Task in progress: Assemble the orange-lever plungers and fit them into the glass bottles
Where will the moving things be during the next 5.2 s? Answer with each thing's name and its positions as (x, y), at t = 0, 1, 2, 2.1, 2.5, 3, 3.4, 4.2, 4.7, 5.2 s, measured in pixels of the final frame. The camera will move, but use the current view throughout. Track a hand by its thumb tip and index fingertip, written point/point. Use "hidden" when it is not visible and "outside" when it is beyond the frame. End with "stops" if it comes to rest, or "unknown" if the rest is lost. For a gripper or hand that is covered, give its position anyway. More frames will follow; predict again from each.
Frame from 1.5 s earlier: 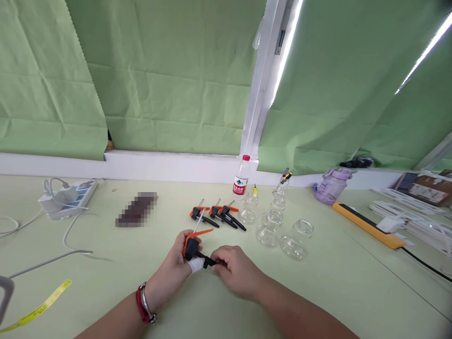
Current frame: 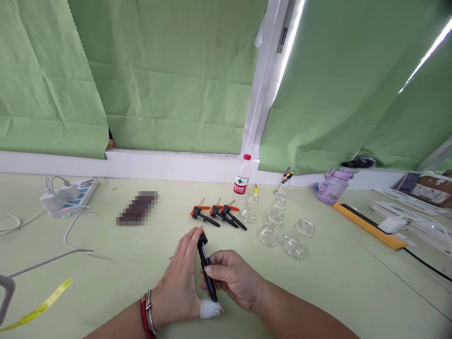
orange-lever plunger head: (202, 240) (201, 247) (202, 272) (203, 278) (199, 284) stops
small metal pin: hidden hidden (222, 250) (222, 251) (218, 255) (210, 263) hidden hidden hidden (208, 272)
left hand: (219, 307)/(201, 229) (213, 300)/(207, 235) (205, 284)/(210, 257) (204, 282)/(211, 260) (202, 269)/(209, 260) (205, 267)/(210, 264) (204, 271)/(207, 268) (202, 275)/(208, 269) stops
right hand: (205, 269)/(210, 273) (204, 269)/(209, 274) (223, 254)/(220, 252) (224, 253)/(221, 254) (227, 256)/(225, 257) (209, 267)/(207, 264) (202, 277)/(201, 275) (201, 285)/(203, 276) stops

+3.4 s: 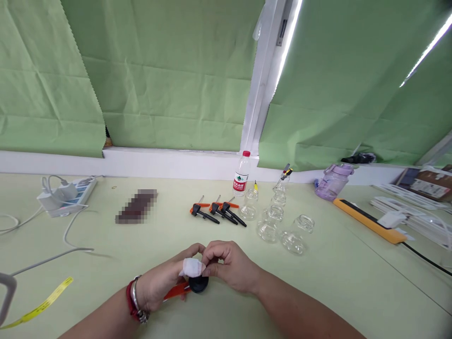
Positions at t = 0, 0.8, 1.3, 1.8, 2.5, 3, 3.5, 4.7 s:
right hand: (201, 274)/(200, 272) (200, 282)/(202, 273) stops

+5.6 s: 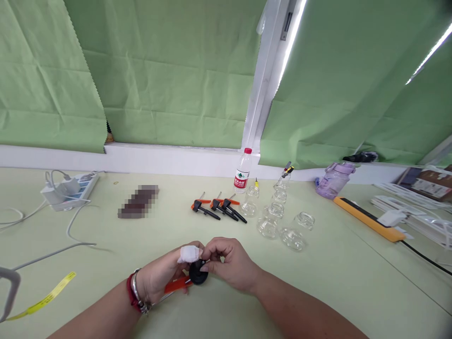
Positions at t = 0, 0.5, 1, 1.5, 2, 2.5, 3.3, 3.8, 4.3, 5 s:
orange-lever plunger head: (197, 273) (201, 273) (205, 233) (190, 232) (169, 216) (173, 204) (180, 202) stops
black plunger tube: hidden (196, 253) (215, 259) (204, 244) (187, 227) (183, 212) (192, 212) stops
left hand: (201, 253)/(202, 262) (196, 234)/(209, 260) (200, 246)/(207, 228) (200, 236)/(195, 220) (183, 221)/(167, 206) (184, 225)/(168, 210) (184, 225)/(169, 211) (186, 231)/(172, 212) (188, 236)/(182, 221) unknown
right hand: (201, 270)/(203, 263) (204, 261)/(206, 256) (221, 246)/(200, 247) (215, 253)/(206, 255) (193, 232)/(193, 231) (191, 219)/(190, 217) (192, 217)/(197, 215) (224, 217)/(222, 214) (244, 223)/(239, 218) (248, 224)/(240, 219)

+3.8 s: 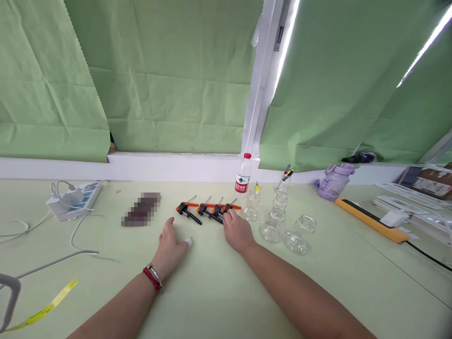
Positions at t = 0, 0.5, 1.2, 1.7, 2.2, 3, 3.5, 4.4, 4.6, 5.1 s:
black plunger with orange lever: (230, 208) (236, 213) (237, 212) (230, 213) (218, 245) (218, 251) (212, 240) (212, 235) (213, 236) (220, 243)
clear glass bottle: (272, 227) (272, 227) (272, 227) (272, 227) (272, 227) (264, 228) (242, 228) (237, 234) (234, 238) (228, 245)
left hand: (190, 237)/(176, 219) (192, 242)/(185, 227) unknown
right hand: (226, 222)/(225, 219) (247, 228)/(242, 223) (251, 229)/(242, 223) (242, 225)/(235, 218) (230, 251)/(222, 249) (262, 214)/(260, 204) (239, 245)/(242, 216) (246, 251)/(237, 221) (242, 255)/(233, 225) (236, 266)/(227, 233)

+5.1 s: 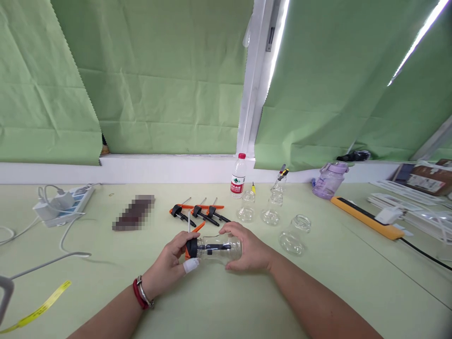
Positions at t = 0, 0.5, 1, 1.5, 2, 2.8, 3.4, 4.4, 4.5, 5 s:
black plunger with orange lever: (199, 248) (197, 244) stops
clear glass bottle: (222, 248) (219, 242) (217, 238) (217, 240) (215, 236) (215, 233) (218, 242) (215, 235) (216, 237) (217, 241)
left hand: (198, 258)/(202, 237) (196, 252)/(198, 232) (196, 249)/(196, 230) (196, 250)/(197, 232) (196, 248)/(195, 229) (195, 245)/(195, 229) (197, 250)/(197, 232) (196, 246)/(194, 229) (196, 247)/(194, 229) (197, 250)/(196, 231)
right hand: (229, 269)/(220, 235) (225, 263)/(226, 223) (225, 259)/(226, 215) (230, 241)/(223, 224) (230, 246)/(225, 216) (230, 245)/(227, 214) (234, 227)/(221, 234) (229, 245)/(225, 216) (229, 243)/(223, 219) (231, 228)/(221, 231)

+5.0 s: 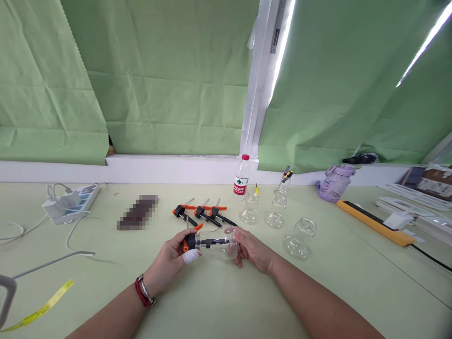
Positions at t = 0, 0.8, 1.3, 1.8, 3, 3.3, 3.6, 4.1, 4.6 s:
right hand: (235, 230)/(224, 232) (234, 232)/(223, 229) (233, 243)/(226, 220) (234, 239)/(228, 218) (234, 233)/(225, 225) (231, 247)/(227, 219) (231, 245)/(226, 220) (234, 230)/(223, 231) (232, 240)/(225, 221)

